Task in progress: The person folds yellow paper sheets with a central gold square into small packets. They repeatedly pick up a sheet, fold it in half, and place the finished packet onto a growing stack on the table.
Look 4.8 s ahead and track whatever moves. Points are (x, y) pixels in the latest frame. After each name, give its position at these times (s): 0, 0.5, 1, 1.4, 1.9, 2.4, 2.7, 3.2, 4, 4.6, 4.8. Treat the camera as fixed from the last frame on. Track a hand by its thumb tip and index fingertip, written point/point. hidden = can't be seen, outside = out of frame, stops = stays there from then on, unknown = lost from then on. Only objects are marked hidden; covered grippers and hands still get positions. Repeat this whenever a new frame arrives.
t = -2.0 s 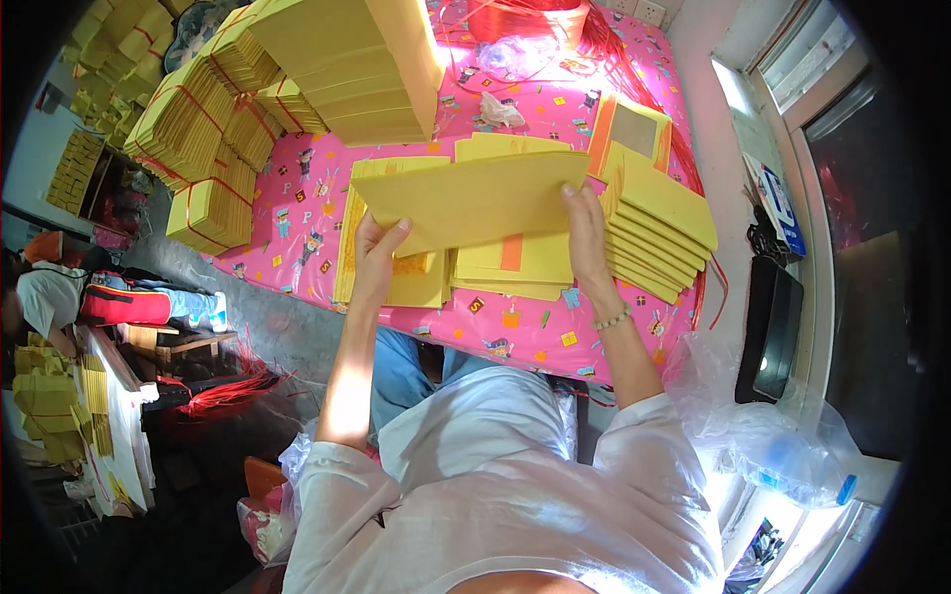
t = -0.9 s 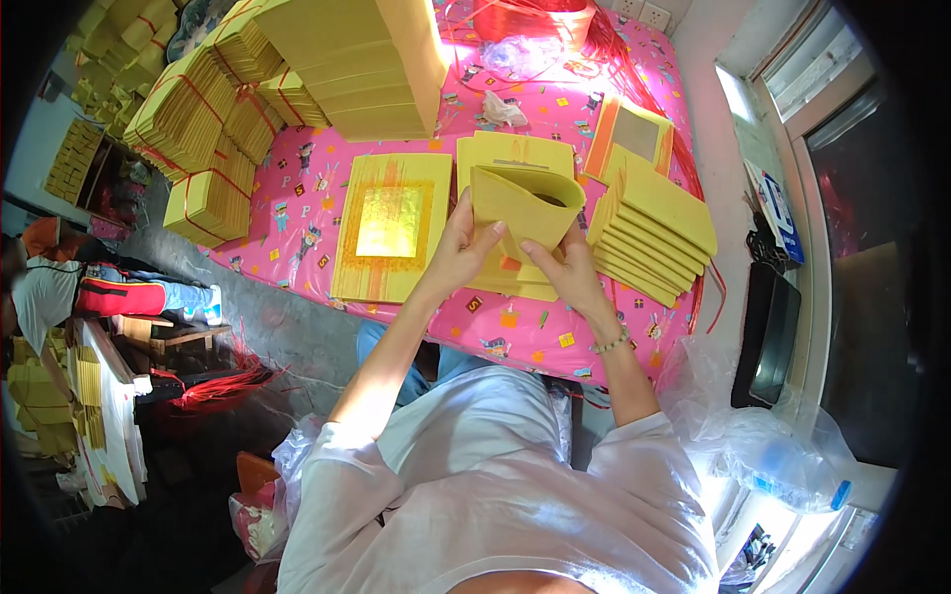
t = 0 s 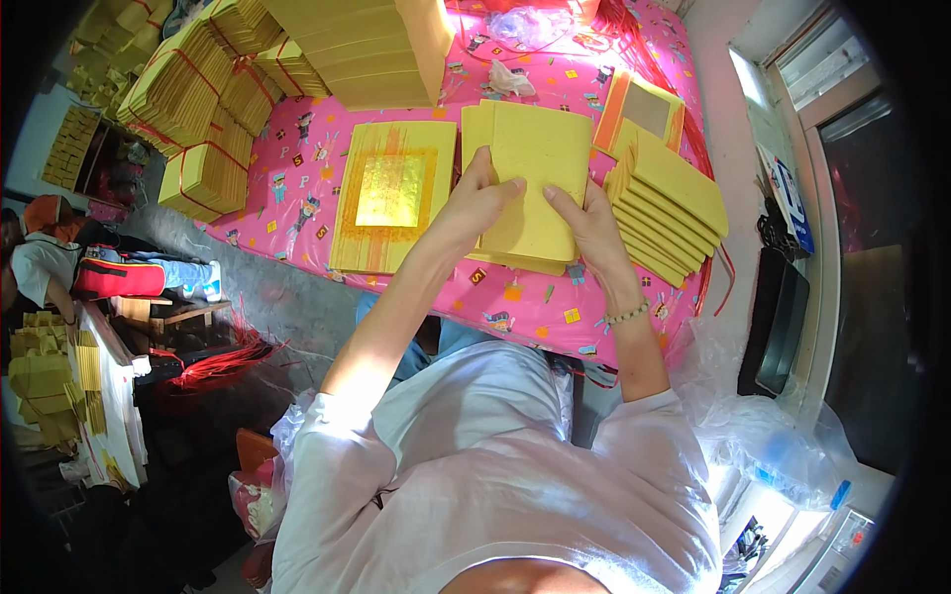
yellow paper packet with silver square: (535, 180) (535, 180) (550, 186) (552, 193) (548, 189) (547, 190) (542, 189) (536, 197) (509, 228) (514, 223) (512, 219)
left hand: (527, 180)/(521, 151) (522, 171)/(525, 152) (526, 190)/(526, 153) (531, 198)/(528, 159) (528, 184)/(531, 155) (530, 179)/(533, 160) (523, 180)/(522, 153) (514, 188)/(514, 157) (491, 221)/(496, 191) (492, 211)/(498, 180) (488, 205)/(495, 173)
right hand: (546, 187)/(542, 172) (550, 185)/(538, 177) (558, 204)/(555, 178) (564, 212)/(561, 181) (562, 199)/(555, 179) (558, 196)/(552, 178) (555, 198)/(547, 181) (559, 197)/(546, 185) (553, 225)/(543, 220) (539, 258)/(531, 251) (538, 257)/(528, 250)

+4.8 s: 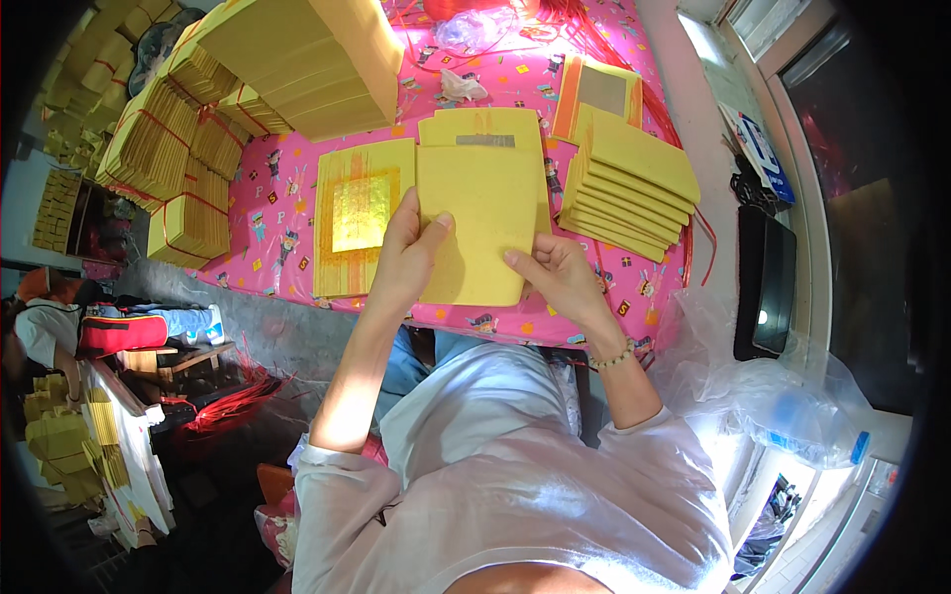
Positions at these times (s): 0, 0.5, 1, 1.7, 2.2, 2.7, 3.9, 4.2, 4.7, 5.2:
yellow paper packet with silver square: (477, 223) (481, 213) (494, 221) (620, 144) (627, 179) (638, 168) (647, 154) stops
left hand: (449, 213)/(452, 181) (456, 206)/(457, 174) (464, 214)/(461, 180) (563, 142)/(548, 103) (588, 169)/(574, 139) (598, 143)/(583, 130) (448, 258)/(434, 225) (452, 259)/(437, 227) stops
right hand: (507, 255)/(498, 250) (516, 261)/(508, 262) (533, 258)/(527, 246) (670, 170)/(684, 159) (661, 212)/(682, 200) (685, 195)/(685, 181) (499, 120)/(517, 96) (504, 116)/(522, 101) (492, 116)/(500, 101) (483, 119)/(490, 106)

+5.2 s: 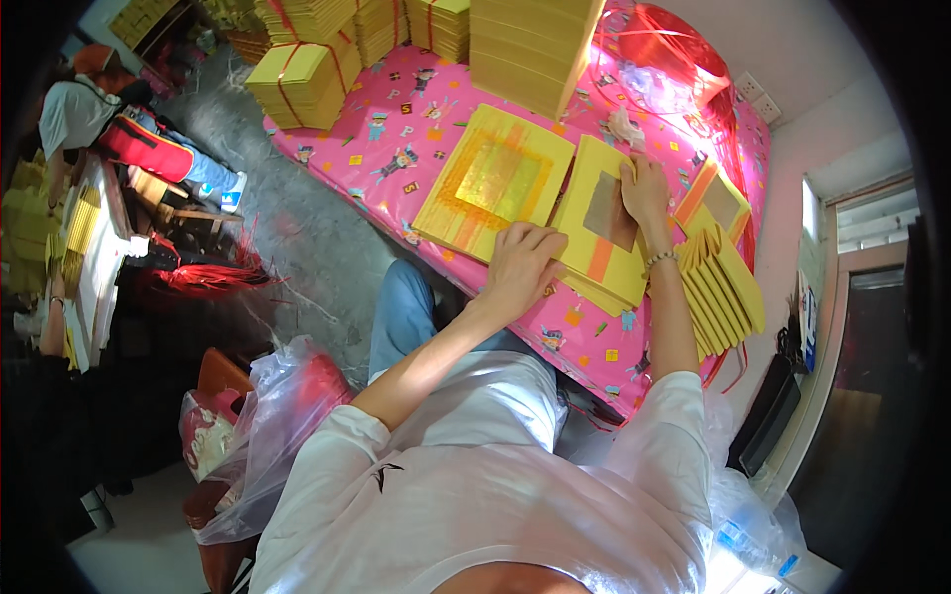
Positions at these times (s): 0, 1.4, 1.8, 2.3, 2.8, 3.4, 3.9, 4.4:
yellow paper packet with gold square: (496, 180) (501, 184) (501, 185) (499, 177) (490, 170) (528, 200) (505, 179) (511, 174)
left hand: (557, 267)/(566, 239) (448, 238)/(452, 225) (448, 236)/(451, 225) (474, 235)/(483, 211) (422, 176)/(428, 156) (510, 197)/(512, 155) (484, 185)/(486, 163) (493, 169)/(497, 145)
right hand: (623, 165)/(632, 158) (502, 246)/(509, 246) (502, 246)/(511, 247) (496, 241)/(505, 229) (595, 136)/(572, 126) (516, 171)/(510, 141) (511, 214)/(524, 171) (521, 196)/(523, 162)

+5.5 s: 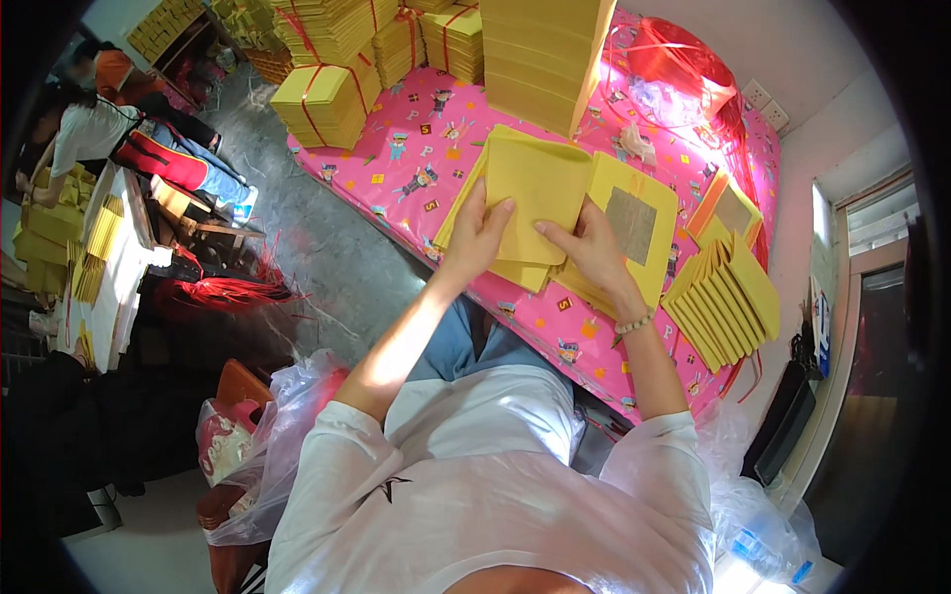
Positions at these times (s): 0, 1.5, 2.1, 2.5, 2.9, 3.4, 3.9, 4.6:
yellow paper packet with gold square: (532, 200) (545, 235) (545, 242) (546, 247) (546, 247) (531, 238) (531, 242) (520, 233)
left hand: (513, 200)/(512, 173) (514, 227)/(515, 212) (511, 232)/(513, 221) (512, 235)/(512, 222) (514, 232)/(515, 223) (505, 213)/(513, 197) (505, 216)/(511, 198) (486, 215)/(492, 202)
right hand: (541, 224)/(548, 188) (547, 265)/(550, 224) (560, 247)/(549, 234) (573, 235)/(558, 225) (582, 222)/(565, 217) (555, 241)/(542, 241) (549, 265)/(540, 269) (538, 280)/(527, 275)

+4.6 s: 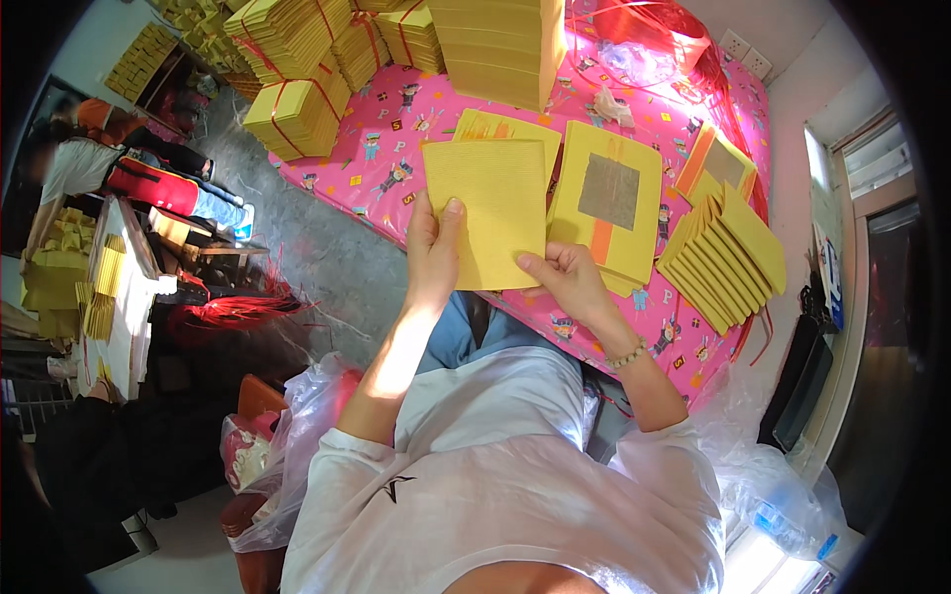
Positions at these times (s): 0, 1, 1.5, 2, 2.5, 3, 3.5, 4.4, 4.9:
yellow paper packet with gold square: (487, 212) (491, 268) (407, 223) (385, 167) stops
yellow paper packet with gold square: (502, 131) (502, 131) (502, 131) (502, 131) (471, 176) (476, 175) (480, 172) (480, 174) (513, 176)
left hand: (456, 200)/(461, 185) (466, 251)/(468, 239) (375, 223)/(395, 215) (361, 164)/(367, 161) (360, 167)/(362, 165) (429, 205)/(420, 177) (454, 223)/(469, 206) (478, 209)/(474, 171) (495, 195)/(487, 172)
right hand: (520, 258)/(510, 255) (543, 232)/(537, 238) (532, 240)/(537, 220) (514, 264)/(519, 241) (516, 247)/(524, 249) (517, 246)/(525, 249) (509, 231)/(516, 208) (485, 237)/(491, 164) (516, 218)/(526, 167)

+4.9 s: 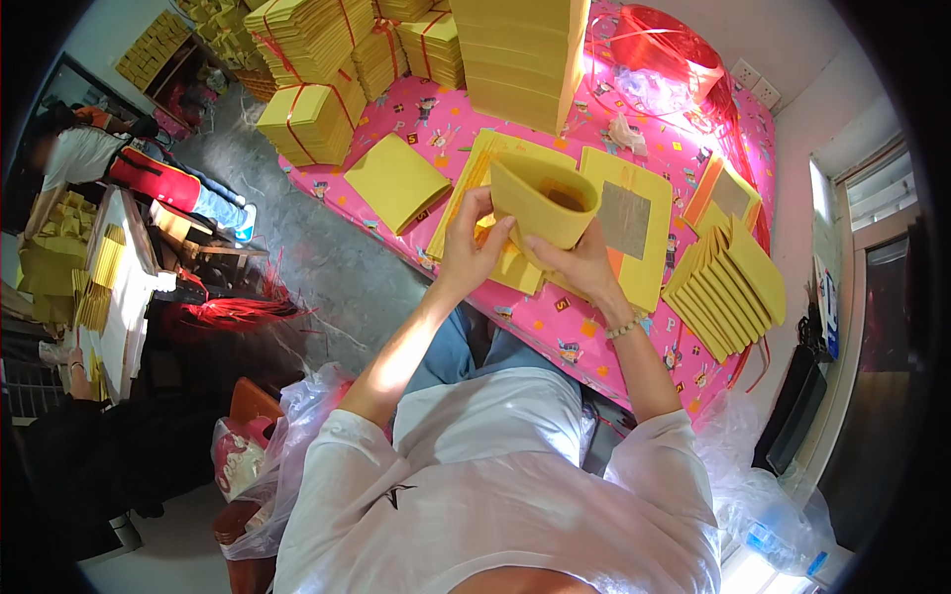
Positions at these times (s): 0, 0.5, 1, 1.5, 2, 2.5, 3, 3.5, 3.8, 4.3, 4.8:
yellow paper packet with gold square: (542, 208) (541, 213) (544, 214) (548, 219) (549, 225) (565, 251) (585, 282) (568, 273) (562, 275) (552, 274) (535, 259)
left hand: (511, 219)/(504, 195) (525, 209)/(526, 184) (526, 209)/(530, 195) (530, 220)/(530, 189) (529, 219)/(527, 196) (542, 253)/(533, 225) (562, 293)/(551, 280) (541, 290)/(531, 279) (537, 290)/(527, 282) (533, 280)/(520, 255) (511, 247)/(518, 224)
right hand: (531, 243)/(543, 193) (552, 209)/(547, 197) (556, 209)/(549, 198) (557, 222)/(553, 203) (554, 231)/(557, 206) (590, 237)/(580, 228) (649, 241)/(634, 228) (639, 237)/(625, 226) (631, 248)/(620, 247) (601, 269)/(593, 268) (565, 256)/(553, 259)

